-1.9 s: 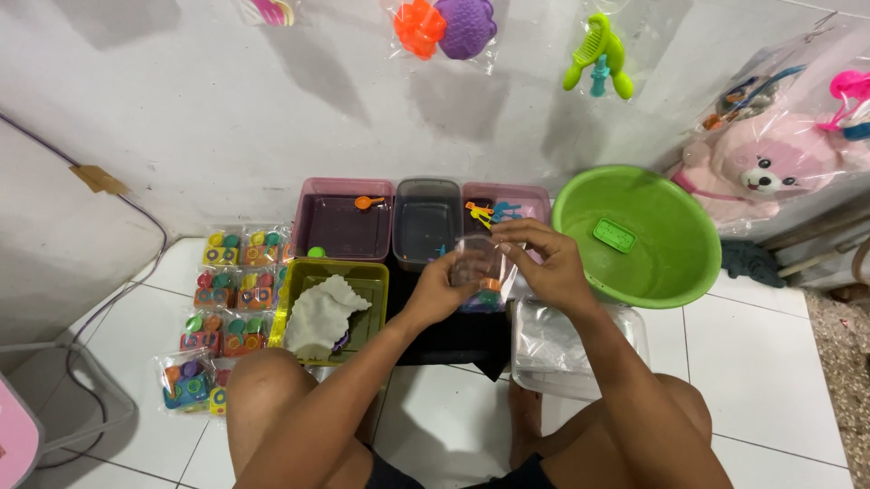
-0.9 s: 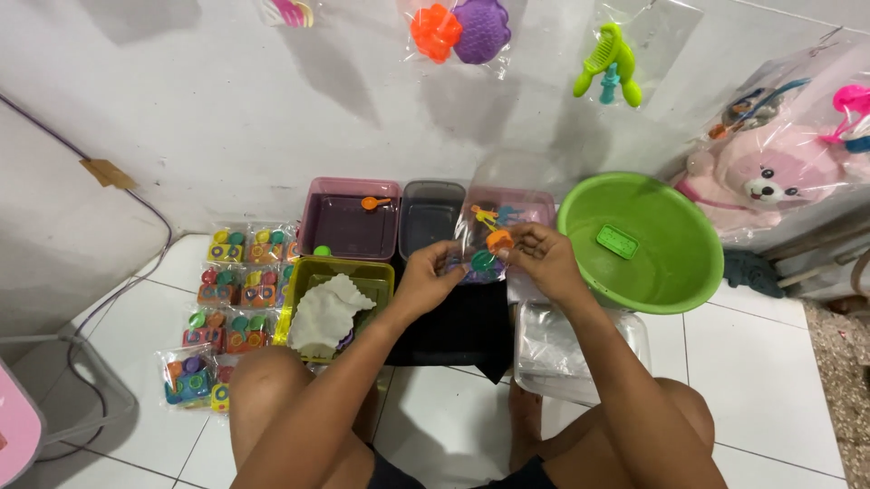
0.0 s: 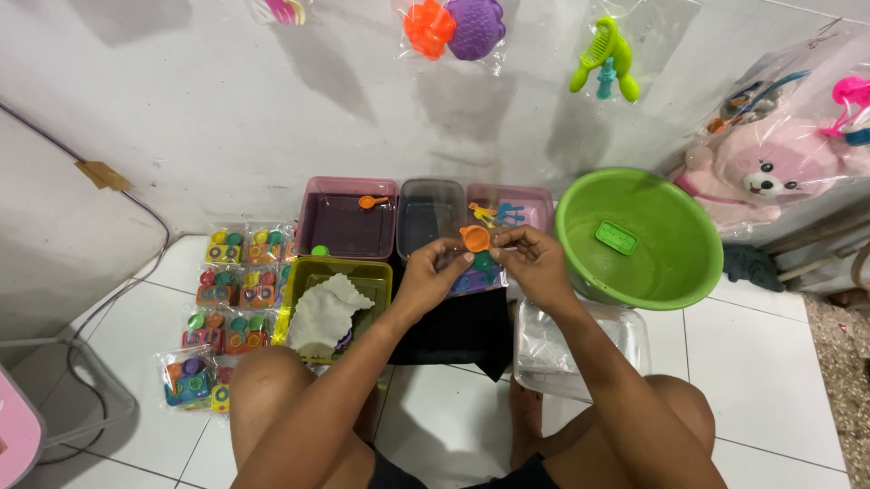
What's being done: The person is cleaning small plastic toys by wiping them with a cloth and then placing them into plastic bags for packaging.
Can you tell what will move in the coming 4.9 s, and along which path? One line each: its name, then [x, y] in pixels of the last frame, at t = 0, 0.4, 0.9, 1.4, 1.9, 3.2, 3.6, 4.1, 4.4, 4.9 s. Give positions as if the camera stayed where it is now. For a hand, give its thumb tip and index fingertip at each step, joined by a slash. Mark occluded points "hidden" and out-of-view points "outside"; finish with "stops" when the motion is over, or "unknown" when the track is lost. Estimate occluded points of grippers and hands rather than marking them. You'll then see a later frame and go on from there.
left hand: [474, 258]/[469, 250] [473, 264]/[468, 239] [480, 260]/[472, 232] [461, 244]/[463, 220] [461, 244]/[462, 232] [460, 243]/[460, 236] [463, 241]/[466, 233] [462, 246]/[468, 241] stops
right hand: [489, 254]/[496, 242] [490, 256]/[494, 240] [488, 256]/[492, 246] [494, 259]/[495, 246] [490, 258]/[492, 247] [488, 254]/[495, 235] [484, 252]/[491, 238] [501, 241]/[510, 236] [511, 236]/[521, 237] [518, 230]/[523, 231]

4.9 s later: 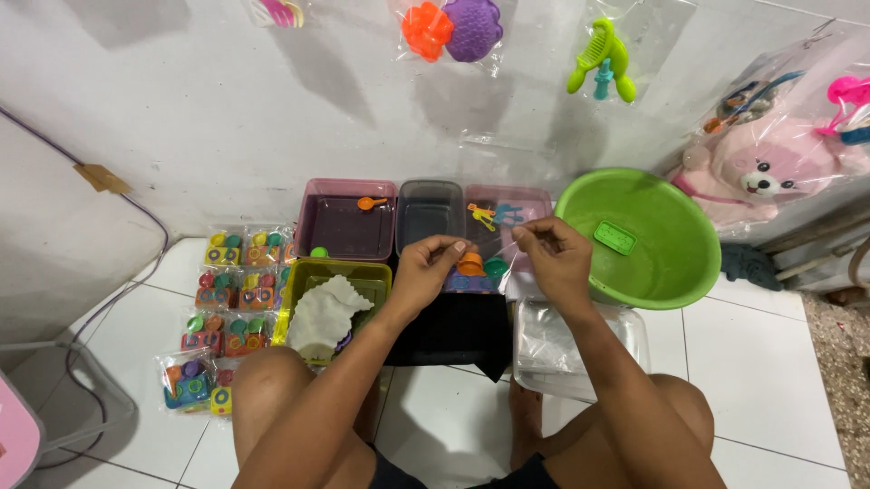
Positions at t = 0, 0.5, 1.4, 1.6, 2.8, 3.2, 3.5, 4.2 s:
left hand: [463, 246]/[469, 242] [448, 233]/[458, 229] [443, 239]/[447, 233] [439, 240]/[442, 233] [442, 239]/[442, 229] [457, 250]/[452, 231] [459, 253]/[455, 234] [451, 246]/[454, 239]
right hand: [515, 231]/[521, 232] [495, 254]/[500, 247] [504, 242]/[507, 233] [500, 244]/[504, 234] [500, 246]/[504, 235] [508, 242]/[510, 232] [509, 242]/[512, 231] [504, 248]/[510, 239]

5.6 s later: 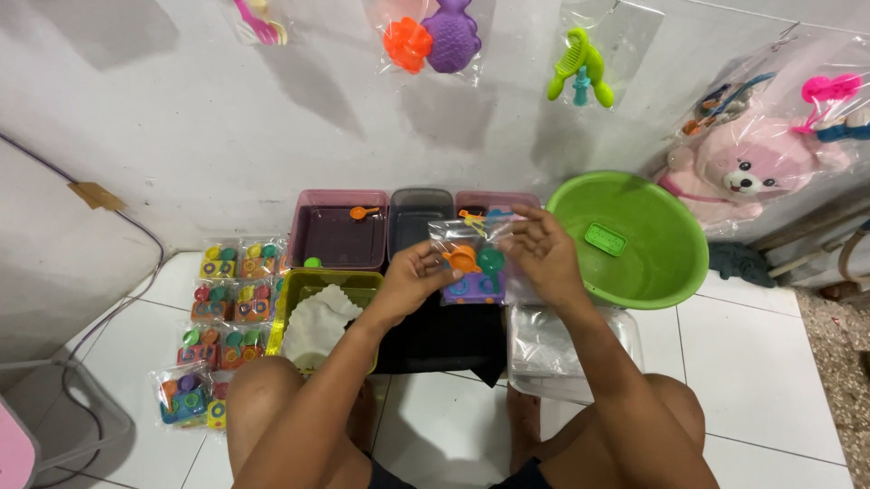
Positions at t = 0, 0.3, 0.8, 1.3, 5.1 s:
clear plastic bag with purple toy stove and pans: [472, 265] [451, 250] [434, 251] [453, 256] [140, 443]
left hand: [464, 275]/[460, 245] [451, 261]/[441, 228] [453, 269]/[441, 241] [457, 272]/[447, 245] [214, 430]/[147, 449]
right hand: [502, 246]/[516, 206] [470, 287]/[471, 263] [466, 280]/[472, 269] [471, 268]/[479, 250] [498, 248]/[482, 239]

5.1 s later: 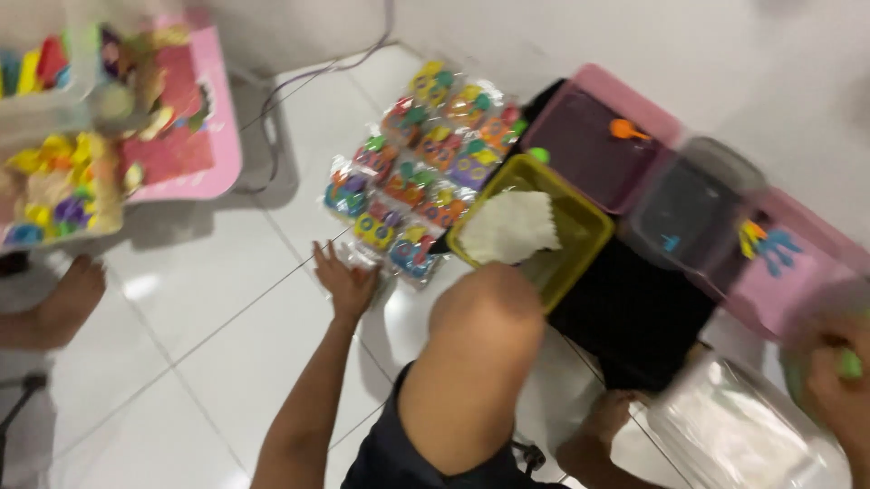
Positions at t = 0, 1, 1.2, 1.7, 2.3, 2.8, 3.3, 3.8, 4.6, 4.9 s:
clear plastic bag with purple toy stove and pans: [362, 268] outside stops
purple and white cloth: [510, 227] [613, 186] [692, 161] [728, 274] [705, 252] [693, 313] [596, 286] [601, 275] [617, 254] [611, 241]
green toy stove: outside outside outside outside outside outside outside [834, 373] [847, 386] [847, 386]
orange toy stove: hidden hidden hidden hidden hidden hidden hidden hidden [838, 397] [856, 409]
left hand: [381, 267]/[330, 244] [637, 176]/[638, 185] [730, 137]/[737, 154] [750, 255]/[768, 259] [751, 264]/[769, 262] [731, 272]/[745, 289] [756, 291]/[768, 307] [666, 251]/[675, 267] [642, 284]/[655, 301] [643, 279]/[656, 298]
right hand: [828, 357]/[816, 331] outside outside [765, 361]/outside [738, 339]/[784, 348] [786, 365]/[818, 334] [860, 374]/outside [810, 387]/[833, 377] [857, 403]/[868, 387] outside

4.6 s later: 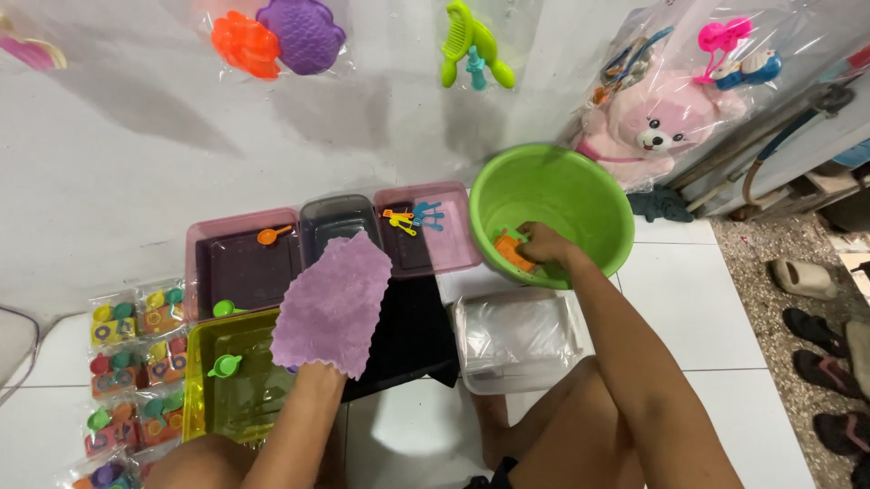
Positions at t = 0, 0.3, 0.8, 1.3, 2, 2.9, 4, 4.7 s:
purple and white cloth: [333, 307] [320, 305] [366, 331] [346, 333] [372, 298] [409, 278] [389, 263] [381, 275]
orange toy stove: [514, 253] [524, 250] [409, 298] [349, 320] [385, 300] [382, 303] [364, 299] [352, 291]
left hand: [316, 336]/[337, 335] [314, 333]/[336, 333] [354, 292]/[382, 289] [322, 299]/[354, 293] [352, 293]/[366, 286] [396, 327]/[355, 274] [384, 324]/[340, 276] [374, 308]/[330, 260]
right hand: [518, 249]/[519, 233] [539, 241]/[533, 222] [425, 276]/[411, 280] [352, 339]/[345, 312] [372, 290]/[392, 303] [381, 287]/[401, 290] [395, 277]/[411, 315] [397, 289]/[387, 314]

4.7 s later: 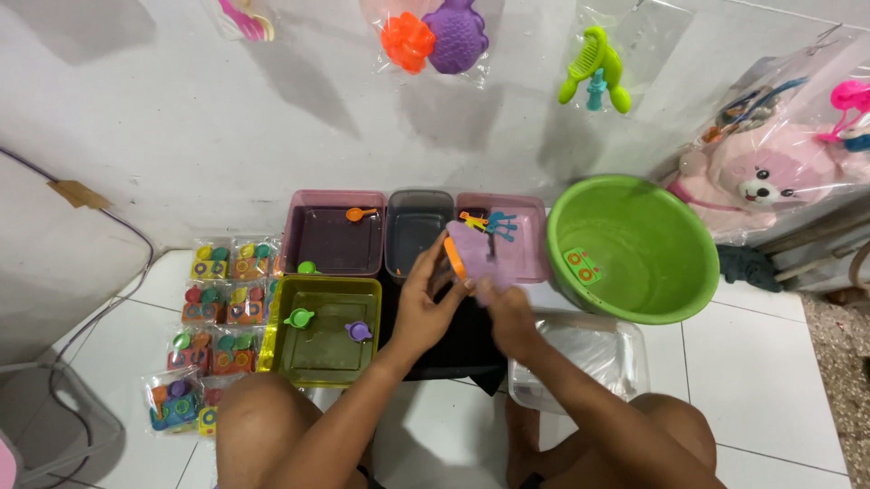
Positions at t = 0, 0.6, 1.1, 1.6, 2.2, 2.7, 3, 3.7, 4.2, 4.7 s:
purple and white cloth: [478, 257] [444, 260] [443, 252] [440, 263] [454, 279] [426, 280] [428, 283] [441, 265] [441, 262] [427, 264]
orange toy stove: [455, 262] [452, 299] [439, 279] [430, 286] [433, 283] [433, 287] [433, 290] [434, 296] [431, 294] [420, 289]
left hand: [472, 283]/[442, 231] [454, 286]/[447, 266] [412, 260]/[441, 251] [395, 253]/[439, 260] [409, 258]/[438, 257] [396, 259]/[425, 253] [401, 261]/[433, 256] [413, 258]/[439, 256] [401, 262]/[440, 265] [386, 257]/[417, 249]
right hand: [491, 272]/[475, 293] [465, 291]/[450, 254] [453, 285]/[444, 252] [461, 284]/[441, 259] [460, 276]/[444, 264] [455, 311]/[414, 291] [451, 305]/[422, 297] [447, 297]/[433, 284] [448, 298]/[448, 267] [447, 297]/[432, 273]

